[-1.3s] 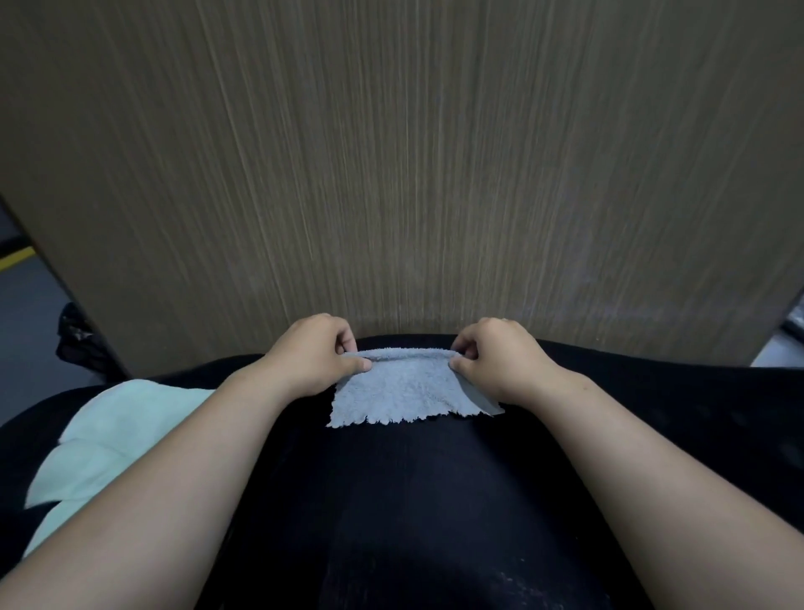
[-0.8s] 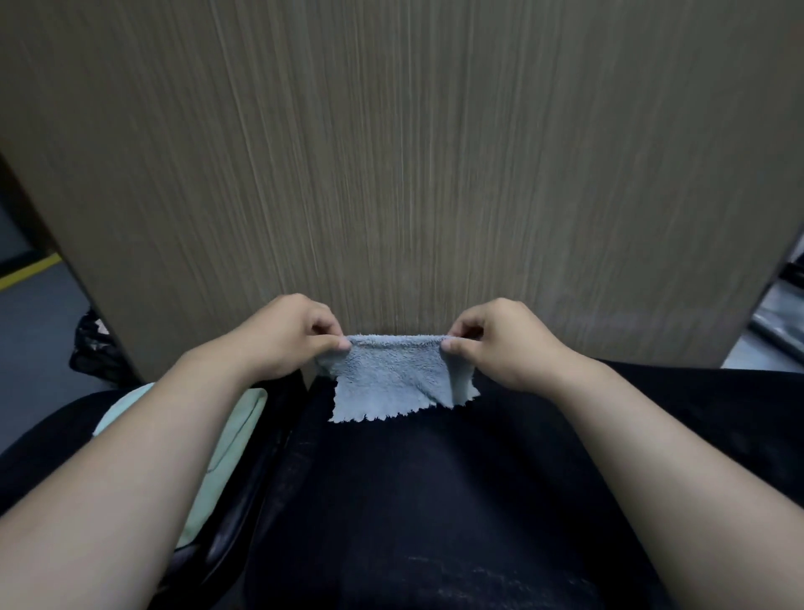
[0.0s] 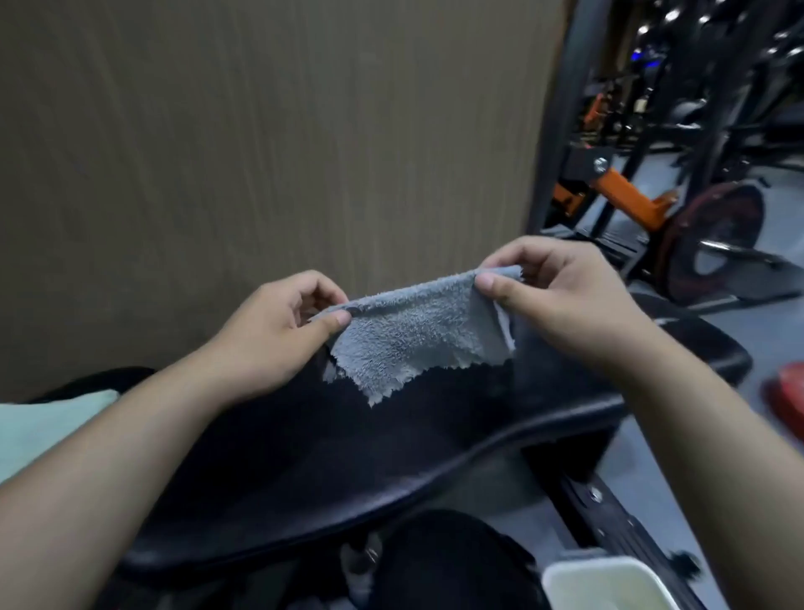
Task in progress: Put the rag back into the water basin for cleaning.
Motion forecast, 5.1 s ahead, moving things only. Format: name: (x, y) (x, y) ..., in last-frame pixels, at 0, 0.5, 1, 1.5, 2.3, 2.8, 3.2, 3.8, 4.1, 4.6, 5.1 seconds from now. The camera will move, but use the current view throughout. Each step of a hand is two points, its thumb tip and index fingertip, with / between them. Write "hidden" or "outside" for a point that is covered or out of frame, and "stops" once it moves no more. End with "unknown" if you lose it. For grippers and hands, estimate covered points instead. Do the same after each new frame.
gray frayed rag: (421, 330) (742, 507) outside outside outside outside outside hidden hidden hidden hidden
left hand: (345, 315)/(344, 314) (622, 458)/(629, 459) outside outside outside/(711, 576) (730, 545)/(686, 474) (571, 462)/(535, 387) (230, 448)/(226, 361) (82, 435)/(87, 356) outside (2, 412)/(19, 385)
right hand: (475, 280)/(480, 282) outside outside outside outside/(764, 602) outside/(788, 539) (709, 533)/(676, 443) (349, 449)/(358, 337) (142, 455)/(182, 342) (15, 397)/(63, 318) (58, 411)/(91, 350)

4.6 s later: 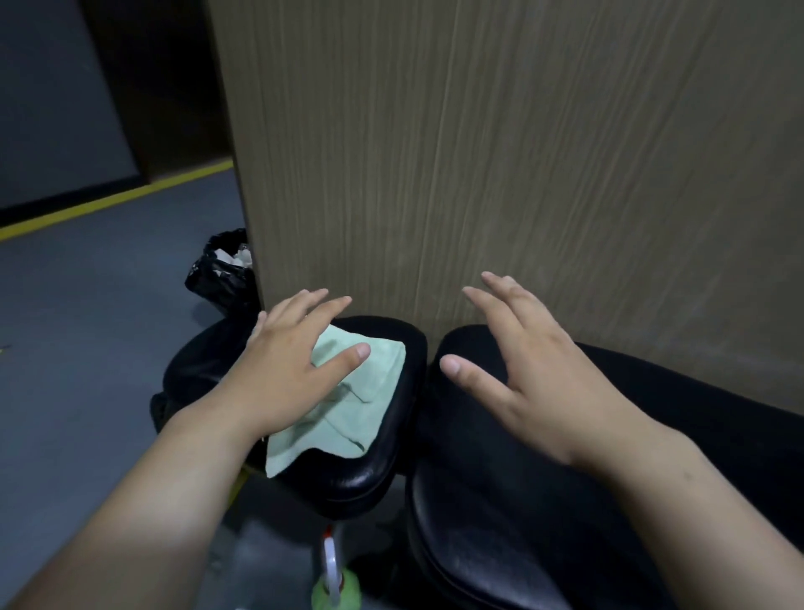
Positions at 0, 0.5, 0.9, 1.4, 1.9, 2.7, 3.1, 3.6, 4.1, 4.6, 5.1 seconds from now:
light green cloth: (348, 405) (348, 405) (359, 383) (357, 405) (346, 407) (367, 380) (515, 380) hidden hidden hidden outside
left hand: (367, 340)/(351, 291) (343, 334)/(352, 314) (351, 348)/(339, 353) (327, 353)/(332, 361) (340, 364)/(328, 341) (356, 332)/(339, 322) (424, 312)/(407, 271) (670, 426)/(663, 292) outside outside outside
right hand: (451, 358)/(467, 280) (426, 369)/(436, 310) (412, 378)/(420, 319) (382, 404)/(379, 370) (389, 390)/(387, 377) (417, 345)/(425, 335) (541, 315)/(555, 307) outside outside outside outside

